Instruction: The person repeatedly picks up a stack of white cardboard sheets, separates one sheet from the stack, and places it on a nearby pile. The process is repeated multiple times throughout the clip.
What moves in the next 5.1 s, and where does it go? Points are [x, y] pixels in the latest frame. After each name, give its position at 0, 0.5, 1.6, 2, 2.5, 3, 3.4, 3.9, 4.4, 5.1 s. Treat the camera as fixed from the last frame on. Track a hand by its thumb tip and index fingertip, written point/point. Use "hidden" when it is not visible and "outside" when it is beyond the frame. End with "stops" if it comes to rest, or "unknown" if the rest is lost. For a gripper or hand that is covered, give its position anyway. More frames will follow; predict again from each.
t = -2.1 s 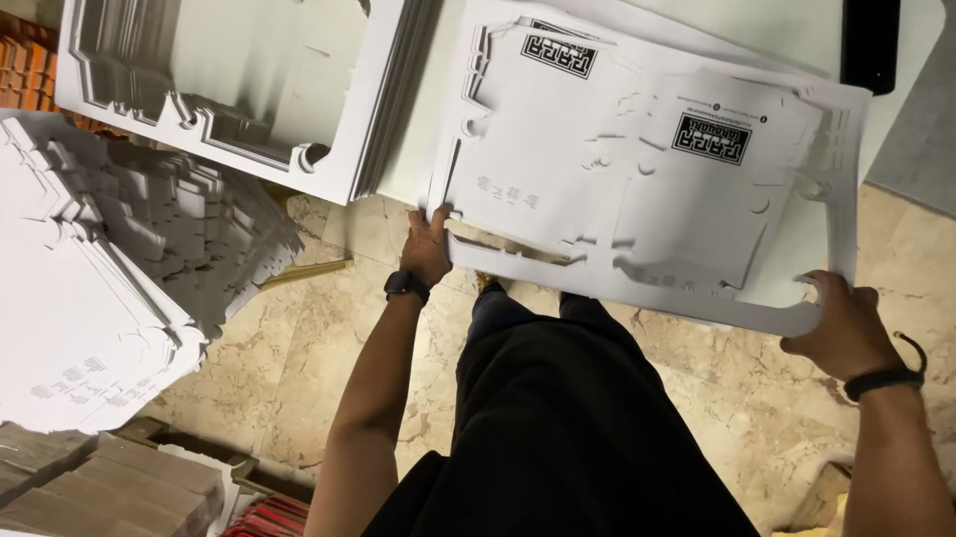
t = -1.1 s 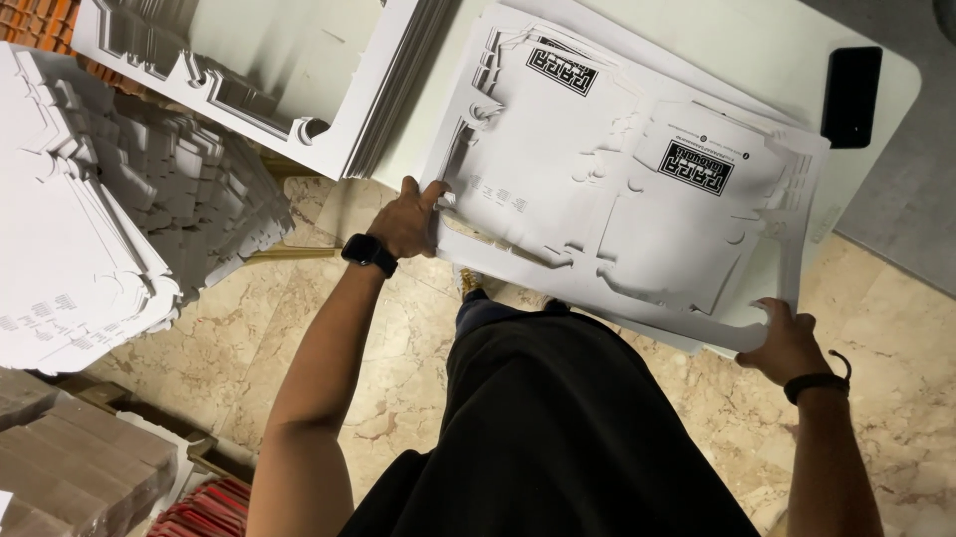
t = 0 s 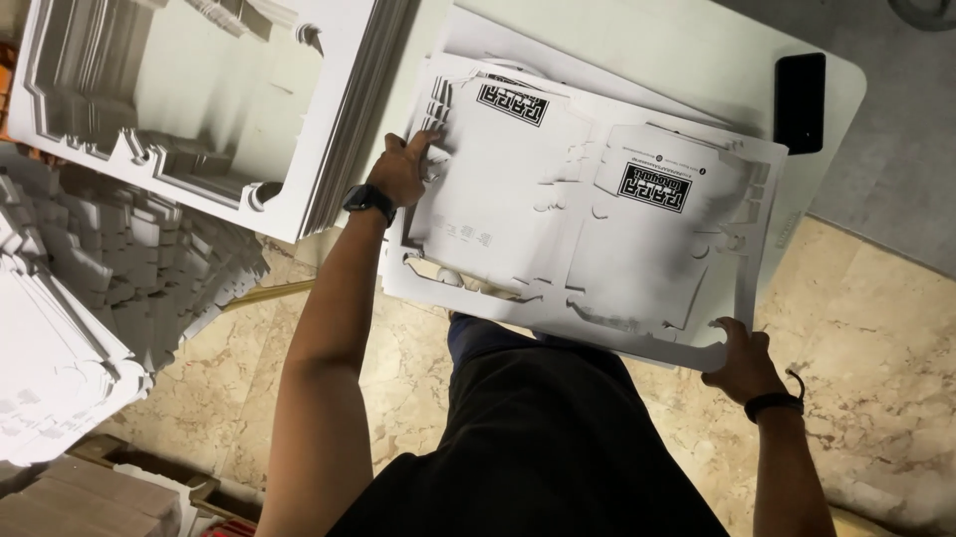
left hand: [409, 180]/[436, 136] [416, 186]/[433, 151] [428, 178]/[437, 148] [426, 169]/[437, 131] [431, 165]/[444, 138] [426, 188]/[427, 135] [425, 180]/[435, 141] [448, 159]/[428, 120] [440, 170]/[424, 158] [434, 166]/[413, 143]
right hand: [709, 381]/[716, 324] [712, 377]/[717, 322] [713, 377]/[718, 320] [710, 377]/[717, 320] [710, 377]/[719, 320] [712, 378]/[718, 320] [710, 375]/[714, 319] [706, 375]/[713, 319] [684, 369]/[720, 302] [681, 365]/[713, 307]

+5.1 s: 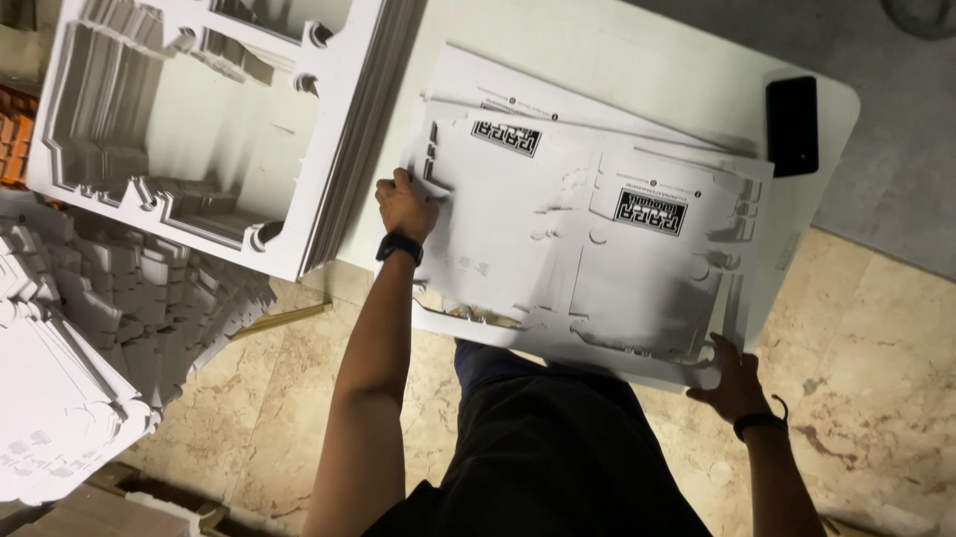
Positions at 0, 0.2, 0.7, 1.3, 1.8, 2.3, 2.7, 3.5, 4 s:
bunch of white die-cut cardboard frames: [575, 236] [572, 235] [575, 234] [577, 233] [574, 234] [573, 233] [575, 233] [621, 229] [667, 237]
left hand: [430, 202]/[409, 181] [433, 202]/[406, 175] [439, 200]/[423, 175] [441, 203]/[405, 172] [435, 204]/[397, 154] [450, 237]/[437, 187] [428, 227]/[432, 183] [468, 243]/[490, 195] [532, 275]/[550, 241]
right hand: [684, 393]/[714, 333] [684, 393]/[712, 335] [692, 394]/[712, 337] [694, 394]/[712, 338] [685, 394]/[718, 329] [670, 372]/[703, 332] [672, 368]/[701, 333] [732, 279]/[737, 236] [744, 275]/[754, 244]

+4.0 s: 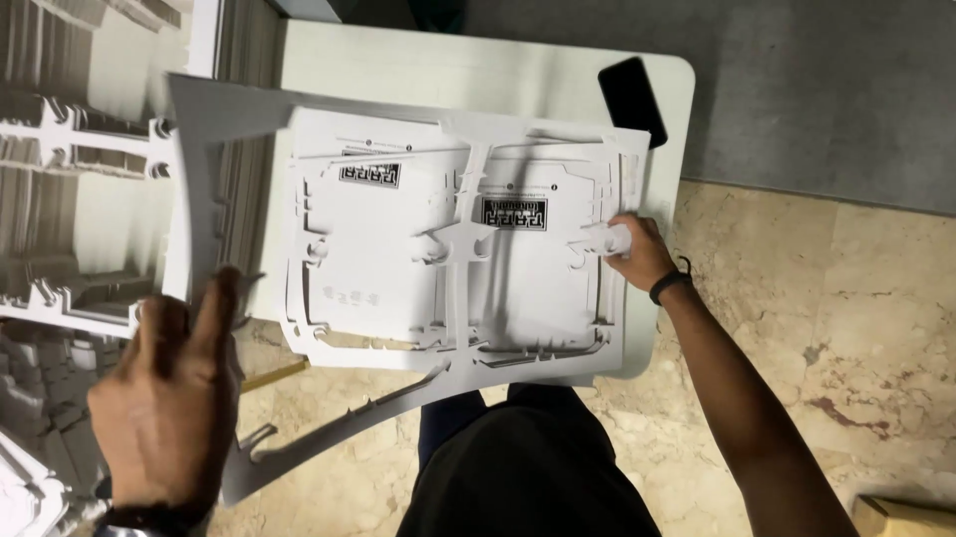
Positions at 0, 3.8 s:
bunch of white die-cut cardboard frames: [460, 243] outside
right hand: [609, 261]/[610, 229] outside/[201, 516]

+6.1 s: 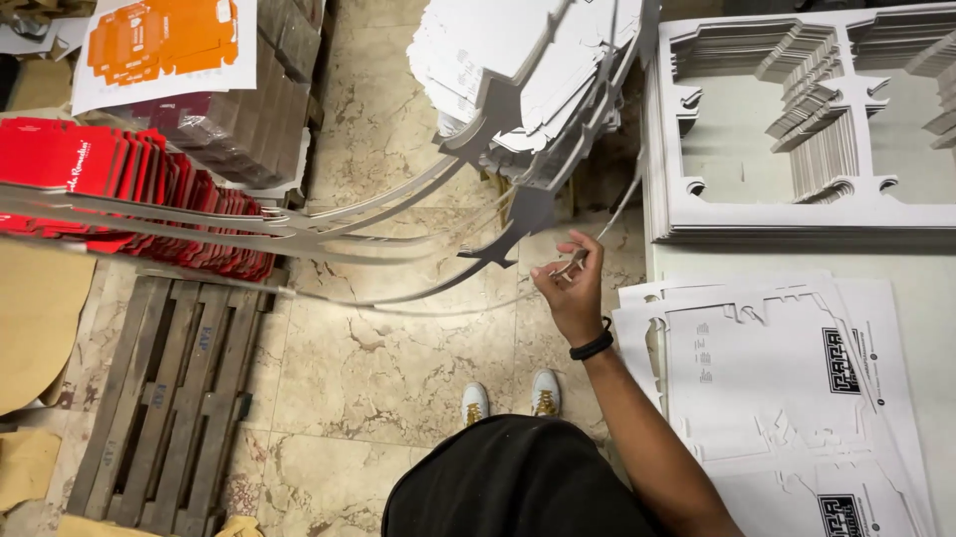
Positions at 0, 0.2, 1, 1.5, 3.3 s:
bunch of white die-cut cardboard frames: [506, 161] [531, 174] [429, 227] [417, 340] [402, 341]
right hand: [534, 270]/[577, 236] [535, 249]/[582, 213] [575, 294]/[595, 246] [606, 318]/[602, 265] [587, 345]/[584, 293]

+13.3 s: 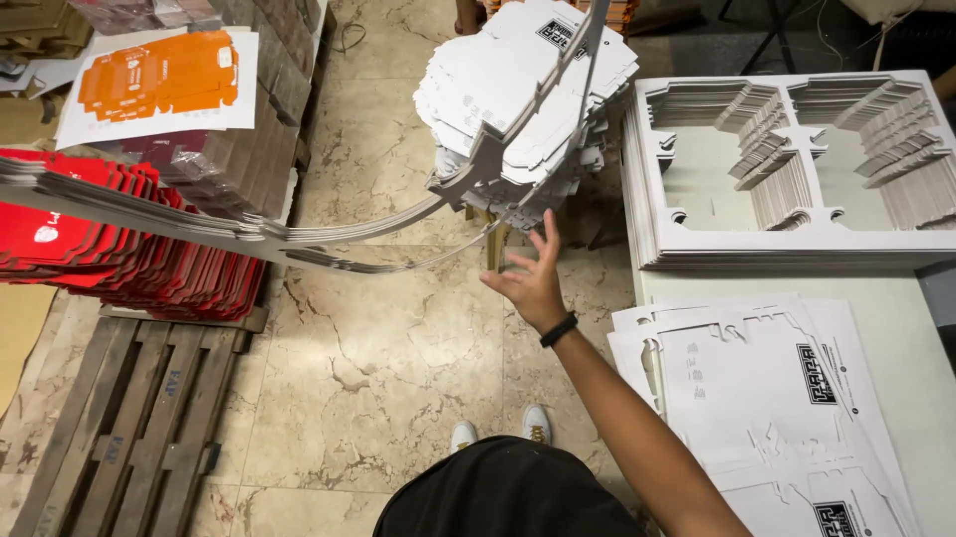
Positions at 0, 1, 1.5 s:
bunch of white die-cut cardboard frames: hidden [460, 187] [476, 290]
right hand: [483, 275]/[552, 212] [509, 280]/[551, 234] [613, 370]/[640, 322]

